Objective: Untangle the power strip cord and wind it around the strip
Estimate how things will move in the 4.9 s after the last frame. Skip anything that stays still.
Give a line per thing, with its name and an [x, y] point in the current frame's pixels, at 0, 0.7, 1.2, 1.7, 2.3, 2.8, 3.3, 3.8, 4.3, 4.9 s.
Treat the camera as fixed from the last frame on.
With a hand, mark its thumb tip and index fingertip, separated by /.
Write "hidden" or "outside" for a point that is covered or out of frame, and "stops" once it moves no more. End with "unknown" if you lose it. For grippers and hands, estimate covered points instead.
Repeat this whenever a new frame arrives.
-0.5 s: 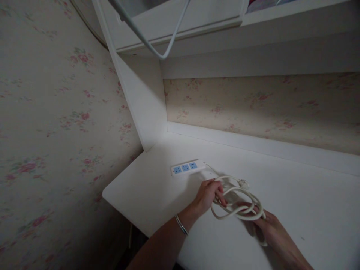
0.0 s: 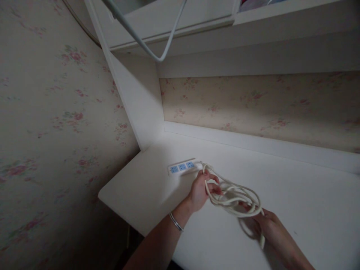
left hand: [210, 174]/[210, 176] [244, 214]/[244, 206] [216, 182]/[218, 183] [209, 175]/[212, 171] [210, 176]/[212, 173] [213, 185]/[213, 174] [212, 179]/[212, 184] [206, 174]/[208, 174] [190, 165]/[191, 164] [196, 178]/[205, 176]
right hand: [243, 208]/[249, 221] [245, 204]/[249, 214] [259, 208]/[261, 219] [272, 216]/[276, 231] [259, 221]/[251, 221] [248, 212]/[237, 203] [253, 209]/[242, 201] [256, 212]/[256, 218] [286, 213]/[293, 225] [272, 204]/[275, 212]

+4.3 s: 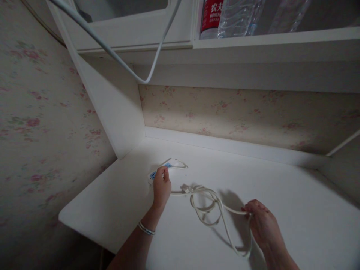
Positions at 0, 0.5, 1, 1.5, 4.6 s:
left hand: [167, 170]/[169, 169] [173, 182]/[181, 179] [186, 191]/[193, 188] [200, 204]/[207, 191] [166, 188]/[168, 182]
right hand: [245, 204]/[251, 214] [235, 198]/[239, 205] [218, 214]/[213, 212] [209, 212]/[204, 208] [278, 179]/[278, 183]

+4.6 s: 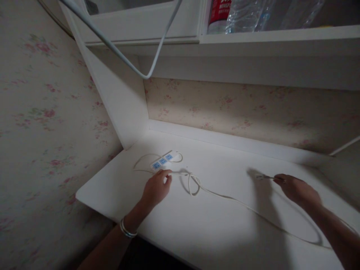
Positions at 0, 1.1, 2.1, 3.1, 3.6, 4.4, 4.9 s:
left hand: [169, 177]/[171, 172] [180, 169]/[180, 169] [166, 181]/[170, 180] [202, 192]/[199, 200] [156, 154]/[158, 158] [190, 194]/[193, 188] [191, 188]/[191, 192]
right hand: [275, 174]/[275, 178] [206, 183]/[201, 182] [214, 199]/[216, 204] [211, 197]/[206, 191] [212, 202]/[209, 193] [205, 190]/[202, 188] [203, 193]/[199, 183]

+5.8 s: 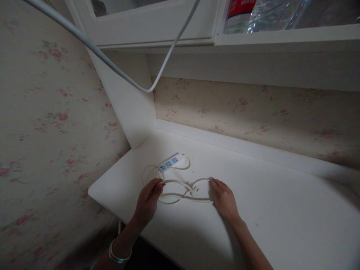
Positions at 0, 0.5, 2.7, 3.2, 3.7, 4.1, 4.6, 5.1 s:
white power strip with blue sockets and cord: [170, 163] [169, 162] [144, 157] [154, 159] [164, 161] [165, 160] [166, 173] [168, 192]
left hand: [161, 185]/[163, 185] [144, 160]/[149, 163] [150, 159]/[144, 157] [160, 165]/[153, 158] [166, 168]/[162, 159] [167, 169]/[163, 156] [159, 178]/[171, 166] [162, 199]/[177, 182]
right hand: [219, 193]/[210, 180] [231, 188]/[225, 180] [292, 226]/[312, 240] [207, 173]/[208, 163] [164, 166]/[161, 164] [186, 160]/[183, 159] [171, 187]/[172, 185] [181, 172]/[185, 172]

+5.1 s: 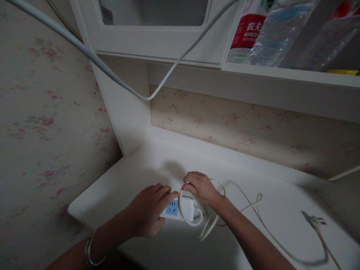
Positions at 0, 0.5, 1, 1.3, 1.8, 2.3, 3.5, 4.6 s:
white power strip with blue sockets and cord: [168, 208] [167, 192] [162, 193] [177, 237] [191, 248] [178, 209] [181, 197] [182, 205]
left hand: [161, 216]/[177, 196] [164, 197]/[179, 178] [161, 191]/[179, 184] [175, 238]/[201, 225] [189, 256]/[208, 234] [175, 217]/[188, 197] [178, 206]/[185, 189] [179, 217]/[185, 203]
right hand: [182, 185]/[184, 185] [175, 209]/[172, 208] [199, 199]/[198, 202] [196, 181]/[199, 182] [182, 182]/[183, 185] [187, 199]/[187, 201] [191, 189]/[190, 196] [189, 197]/[191, 198]

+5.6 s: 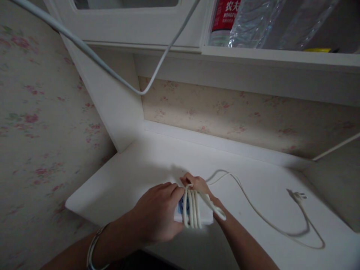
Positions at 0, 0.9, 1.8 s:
white power strip with blue sockets and cord: [181, 208] [180, 193] [194, 207]
left hand: [177, 219]/[182, 202] [191, 217]/[182, 186] [191, 212]/[196, 198]
right hand: [184, 179]/[184, 182] [187, 197]/[187, 197] [186, 185]/[198, 195]

